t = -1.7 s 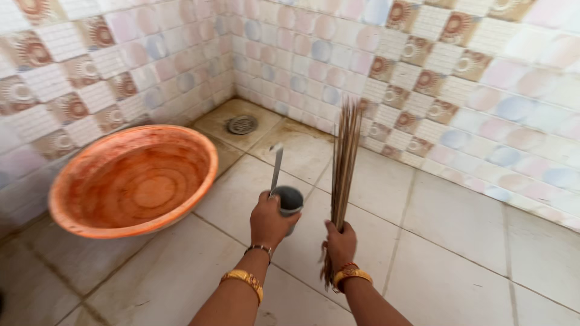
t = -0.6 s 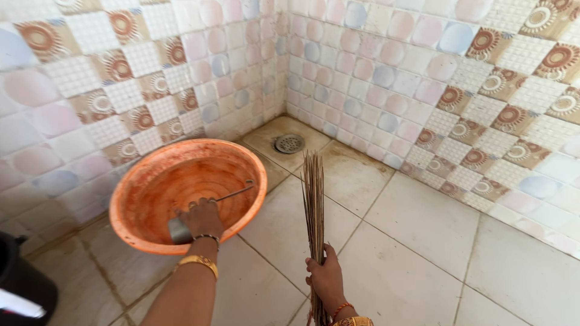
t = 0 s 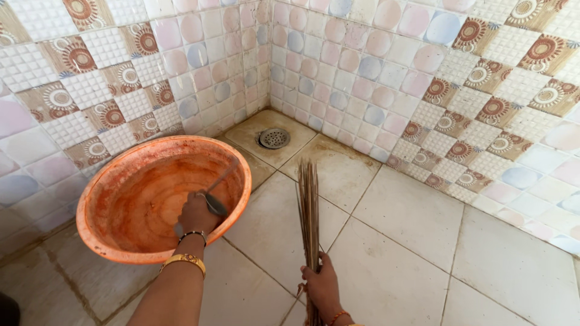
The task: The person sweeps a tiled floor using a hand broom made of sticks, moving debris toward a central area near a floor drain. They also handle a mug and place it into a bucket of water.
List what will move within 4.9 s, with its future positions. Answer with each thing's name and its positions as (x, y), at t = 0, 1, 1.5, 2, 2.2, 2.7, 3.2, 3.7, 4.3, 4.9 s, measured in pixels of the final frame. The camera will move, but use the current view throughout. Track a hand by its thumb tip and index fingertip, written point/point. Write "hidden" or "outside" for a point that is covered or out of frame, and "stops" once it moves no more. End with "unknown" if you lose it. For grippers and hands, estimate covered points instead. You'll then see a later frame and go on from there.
brown stick hand broom: (311, 243) (502, 278) (490, 273) (327, 254) (311, 247) (370, 251) outside outside outside outside
steel mug with long handle: (208, 209) (480, 228) (469, 216) (274, 210) (209, 187) (188, 210) hidden hidden hidden hidden
left hand: (218, 210)/(206, 194) (530, 247)/(537, 236) (507, 228)/(484, 177) (289, 206)/(260, 181) (228, 183)/(191, 160) (274, 185)/(238, 159) outside outside outside outside
right hand: (304, 268)/(316, 254) (518, 264)/(498, 263) (485, 264)/(476, 264) (322, 250)/(321, 249) (301, 252)/(310, 242) (358, 265)/(370, 246) outside outside outside outside

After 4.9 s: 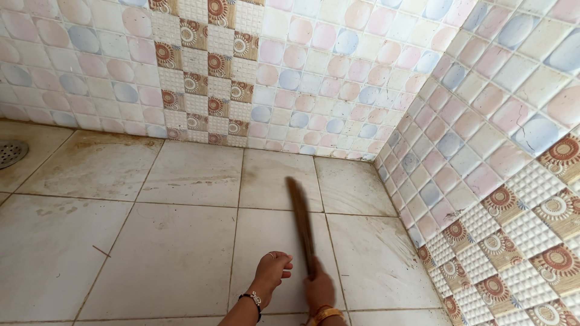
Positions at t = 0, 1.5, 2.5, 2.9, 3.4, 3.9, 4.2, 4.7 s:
brown stick hand broom: (306, 243) (363, 218) (347, 211) (356, 219) (329, 242) (375, 284) (324, 260) (310, 251)
left hand: (289, 257)/(289, 261) (306, 248)/(300, 239) (287, 230)/(285, 201) (279, 230)/(269, 206) (284, 238)/(276, 208) (319, 257)/(313, 225) (299, 262)/(295, 230) (280, 263)/(276, 232)
right hand: (308, 279)/(316, 255) (349, 240)/(363, 226) (343, 229)/(346, 218) (346, 242)/(354, 228) (326, 282)/(335, 257) (354, 315)/(374, 297) (327, 309)/(334, 281) (317, 303)/(319, 273)

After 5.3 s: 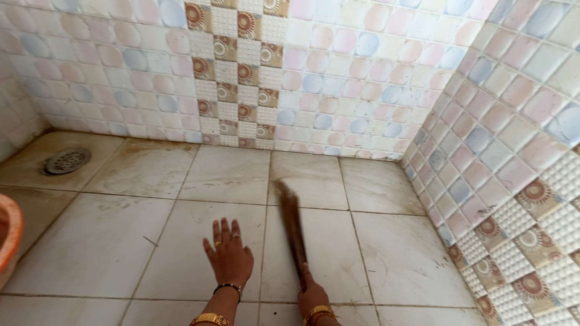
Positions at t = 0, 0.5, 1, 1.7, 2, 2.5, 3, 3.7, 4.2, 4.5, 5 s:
brown stick hand broom: (297, 245) (302, 240) (261, 245) (280, 235) (332, 229) (258, 234) (360, 250) (284, 247) (396, 244) (351, 225) (361, 210)
left hand: (244, 248)/(233, 221) (228, 253)/(218, 227) (235, 253)/(227, 227) (234, 253)/(230, 226) (235, 252)/(231, 224) (234, 253)/(231, 225) (253, 254)/(251, 226) (255, 260)/(253, 231) (246, 258)/(243, 230) (238, 259)/(234, 232) (230, 252)/(226, 226)
right hand: (304, 292)/(308, 263) (300, 282)/(310, 262) (289, 292)/(283, 264) (297, 274)/(295, 250) (323, 269)/(335, 246) (295, 272)/(279, 248) (355, 291)/(369, 269) (297, 294)/(298, 264) (385, 267)/(393, 258) (356, 252)/(360, 237) (359, 234)/(360, 226)

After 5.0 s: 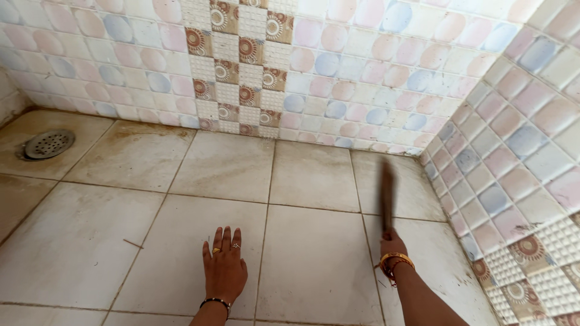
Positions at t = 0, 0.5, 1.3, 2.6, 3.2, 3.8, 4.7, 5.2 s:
brown stick hand broom: (387, 213) (421, 198) (407, 222) (362, 271) (346, 265) (230, 277) (247, 253) (235, 263)
left hand: (239, 260)/(236, 230) (228, 258)/(225, 228) (292, 243)/(294, 209) (308, 263)/(310, 229) (261, 271)/(258, 238) (233, 261)/(225, 232) (225, 266)/(220, 235) (235, 263)/(230, 234)
right hand: (383, 240)/(384, 230) (403, 231)/(410, 225) (387, 238)/(385, 244) (352, 324)/(368, 300) (340, 318)/(355, 293) (276, 325)/(257, 294) (279, 296)/(267, 272) (267, 311)/(255, 284)

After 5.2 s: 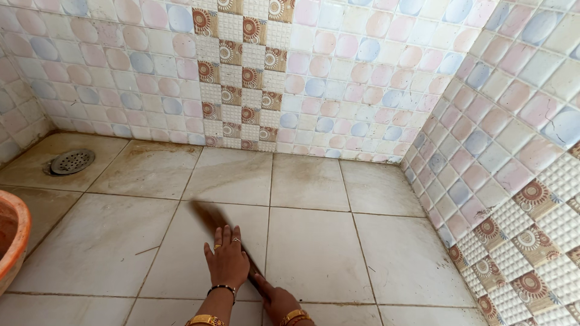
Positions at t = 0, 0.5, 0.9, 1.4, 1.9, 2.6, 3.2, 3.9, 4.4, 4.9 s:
brown stick hand broom: (239, 256) (331, 231) (269, 235) (318, 244) (260, 247) (282, 242) (349, 228) (325, 207) (247, 224) (320, 243)
left hand: (240, 252)/(235, 227) (240, 258)/(235, 231) (240, 258)/(236, 232) (243, 260)/(242, 235) (242, 260)/(241, 236) (247, 262)/(250, 238) (248, 252)/(248, 229) (227, 246)/(229, 224) (221, 254)/(224, 231) (254, 258)/(261, 234)
right hand: (268, 297)/(257, 275) (326, 260)/(333, 243) (280, 278)/(281, 256) (316, 281)/(325, 264) (288, 292)/(282, 264) (287, 288)/(292, 262) (338, 255)/(344, 243) (318, 238)/(324, 221) (269, 263)/(267, 239) (311, 280)/(325, 260)

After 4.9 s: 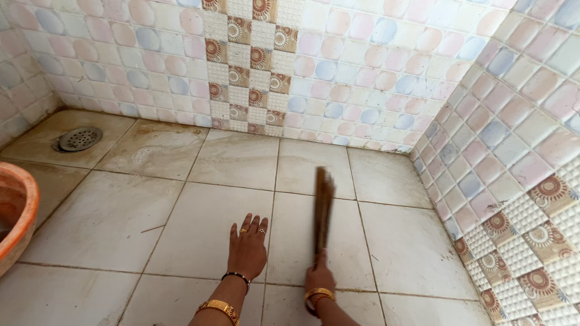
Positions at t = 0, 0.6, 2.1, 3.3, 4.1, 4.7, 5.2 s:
brown stick hand broom: (322, 231) (213, 242) (209, 198) (153, 209) (148, 253) (295, 210) (178, 242)
left hand: (256, 243)/(263, 220) (234, 243)/(229, 221) (93, 202)/(116, 185) outside/(21, 214) (105, 233)/(134, 208) (188, 225)/(194, 199) (121, 266)/(110, 234)
right hand: (312, 267)/(326, 247) (259, 277)/(250, 255) (215, 227)/(219, 209) (174, 234)/(168, 215) (191, 284)/(183, 263) (257, 234)/(263, 214) (212, 270)/(204, 249)

